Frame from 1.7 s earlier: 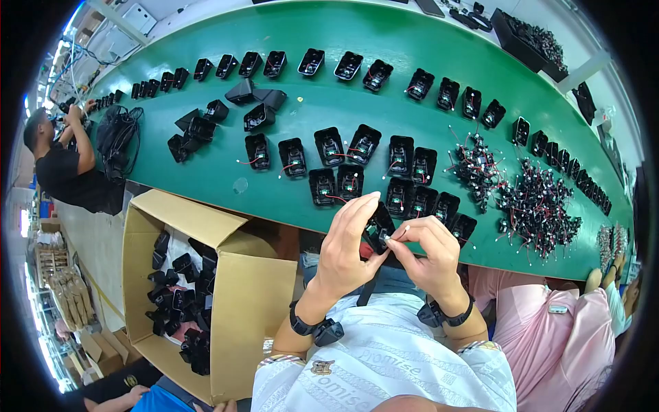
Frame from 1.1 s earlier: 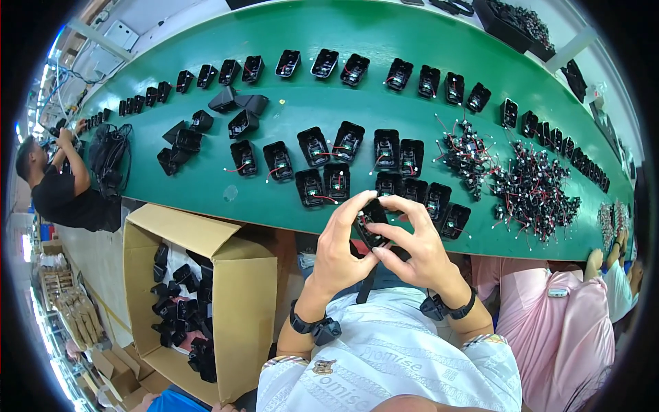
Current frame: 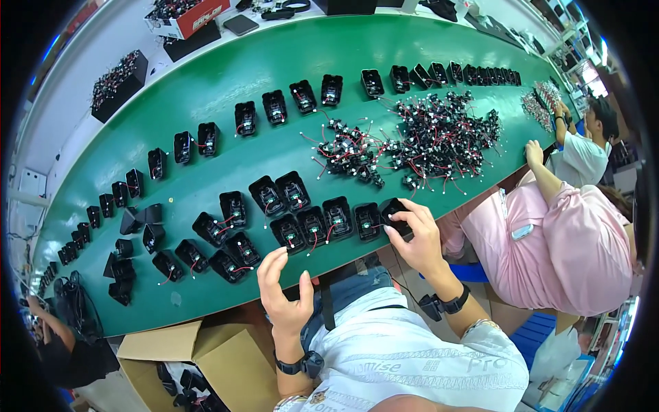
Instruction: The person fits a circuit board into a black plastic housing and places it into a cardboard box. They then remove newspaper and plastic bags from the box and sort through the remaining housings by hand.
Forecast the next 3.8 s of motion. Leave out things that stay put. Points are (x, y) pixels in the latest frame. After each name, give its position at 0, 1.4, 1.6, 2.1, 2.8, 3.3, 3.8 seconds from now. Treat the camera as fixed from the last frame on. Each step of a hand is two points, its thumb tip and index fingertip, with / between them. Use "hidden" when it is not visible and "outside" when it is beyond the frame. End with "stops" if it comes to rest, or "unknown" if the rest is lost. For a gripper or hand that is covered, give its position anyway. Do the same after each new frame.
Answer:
black plastic housing: (153, 238) (153, 238) (153, 238) (146, 230) (139, 258) (290, 292) (291, 295)
small circuit board with wires: hidden hidden hidden (394, 165) (347, 210) hidden hidden
left hand: (305, 273)/(286, 256) (163, 281)/(150, 277) (144, 245)/(132, 235) (151, 228)/(145, 220) (116, 244)/(126, 223) (287, 262)/(288, 239) (280, 262)/(299, 258)
right hand: (391, 229)/(398, 219) (413, 136)/(404, 130) (413, 146)/(408, 139) (409, 160)/(407, 148) (365, 214)/(360, 196) (308, 293)/(310, 280) (291, 290)/(297, 275)

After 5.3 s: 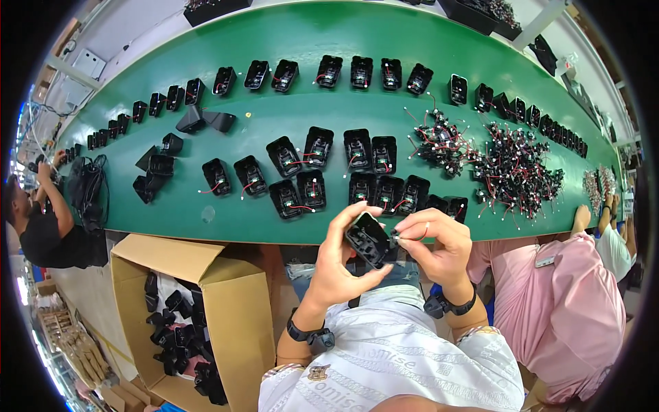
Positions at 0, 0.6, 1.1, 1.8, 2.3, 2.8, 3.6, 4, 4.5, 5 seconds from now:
black plastic housing: (369, 239) (388, 232) (395, 233) (393, 222) (424, 238) (486, 225) (477, 221) (471, 204) hidden hidden
small circuit board with wires: (394, 237) (403, 234) (397, 221) (398, 224) (425, 238) (487, 227) (478, 222) hidden hidden hidden
left hand: (391, 270)/(363, 203) (397, 238)/(384, 205) (401, 223)/(396, 220) (408, 238)/(395, 193) (426, 255)/(434, 205) (364, 246)/(365, 226) (354, 356)/(528, 327) (310, 314)/(323, 282) (170, 299)/(164, 289) (191, 250)/(179, 245)
right hand: (400, 240)/(406, 233) (413, 235)/(422, 232) (402, 218)/(412, 215) (409, 231)/(409, 221) (425, 257)/(432, 239) (481, 240)/(490, 232) (473, 234)/(480, 228) (471, 219)/(476, 206) (420, 205)/(411, 191) (213, 191)/(202, 181)

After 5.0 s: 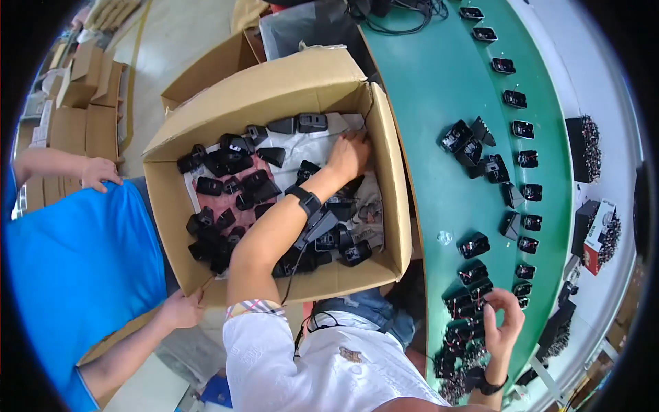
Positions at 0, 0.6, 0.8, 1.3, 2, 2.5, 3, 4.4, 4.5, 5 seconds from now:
newspaper sheet: (314, 152) (316, 159) (319, 180) (258, 212) (251, 221) (171, 227) (252, 217) (261, 217) stops
left hand: (367, 162)/(367, 143) (350, 154)/(354, 135) (320, 178)/(327, 165) (215, 241)/(210, 229) (219, 233)/(208, 217) (171, 220)/(260, 237) (217, 236)/(210, 222) (237, 223)/(231, 214) stops
right hand: (490, 308)/(495, 293) (453, 308)/(460, 283) (411, 288)/(419, 256) (273, 264)/(267, 242) (353, 206)/(353, 202) (355, 205)/(358, 201) (337, 208)/(339, 206) (357, 205)/(357, 203) (350, 209)/(350, 207) (352, 200)/(354, 193)

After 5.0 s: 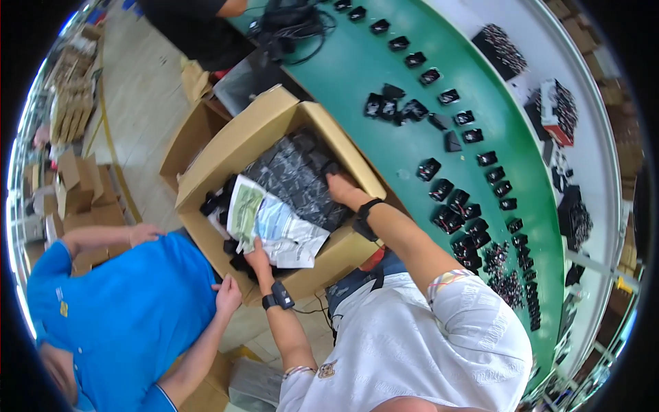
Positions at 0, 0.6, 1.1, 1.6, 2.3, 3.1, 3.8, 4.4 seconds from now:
bunch of clear plastic bags: hidden hidden hidden hidden (345, 194) (356, 187) (351, 191) (342, 190)
right hand: (333, 184)/(333, 178) (328, 186)/(329, 178) (328, 175)/(332, 176) (320, 198)/(317, 186) (328, 174)/(332, 176) (337, 174)/(340, 171) (341, 183)/(343, 180) (330, 175)/(333, 172)

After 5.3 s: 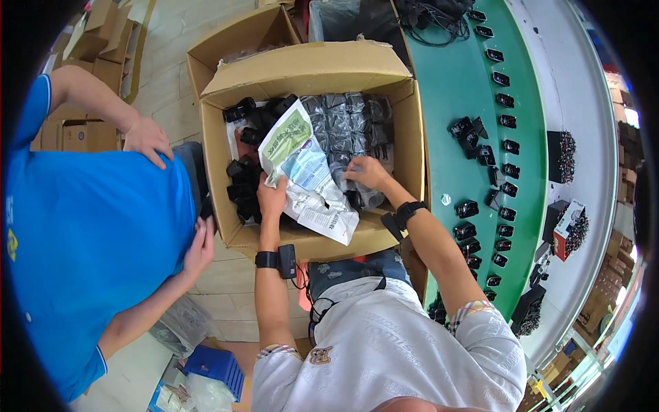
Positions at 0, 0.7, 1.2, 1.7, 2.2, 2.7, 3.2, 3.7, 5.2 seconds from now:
newspaper sheet: (305, 170) (304, 168) (303, 171) (302, 174) (306, 170) (308, 171) (308, 171) (307, 172) (262, 199)
bunch of clear plastic bags: (360, 187) (358, 203) (384, 188) (387, 197) (379, 191) (367, 177) (362, 181) (386, 170) (373, 200)
left hand: (283, 177)/(273, 173) (285, 175)/(275, 170) (283, 175)/(274, 171) (286, 176)/(277, 173) (286, 175)/(277, 171) (287, 175)/(277, 170) (287, 175)/(278, 171) (287, 176)/(277, 172) (220, 168)/(210, 151)
right hand: (346, 174)/(352, 171) (345, 179)/(351, 178) (383, 175)/(384, 173) (387, 188)/(389, 185) (382, 182)/(377, 179) (379, 169)/(377, 172) (353, 157)/(359, 156) (382, 140)/(384, 139) (374, 186)/(365, 181)

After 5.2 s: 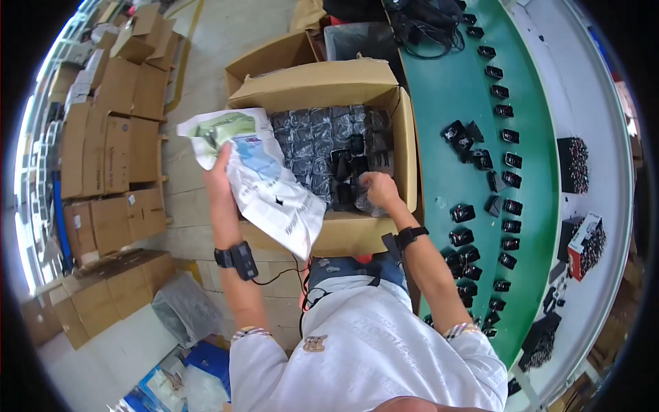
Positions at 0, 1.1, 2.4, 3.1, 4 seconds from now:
newspaper sheet: (259, 175) (191, 201) (36, 242) hidden hidden
bunch of clear plastic bags: (371, 202) hidden (186, 219) (188, 238) (252, 164)
left hand: (229, 145)/(226, 135) (183, 260)/(181, 255) (33, 229)/(32, 231) (57, 179)/(51, 177) (265, 141)/(255, 153)
right hand: (372, 188)/(365, 184) (233, 212)/(236, 206) (175, 193)/(183, 195) (186, 211)/(192, 210) (355, 154)/(356, 160)

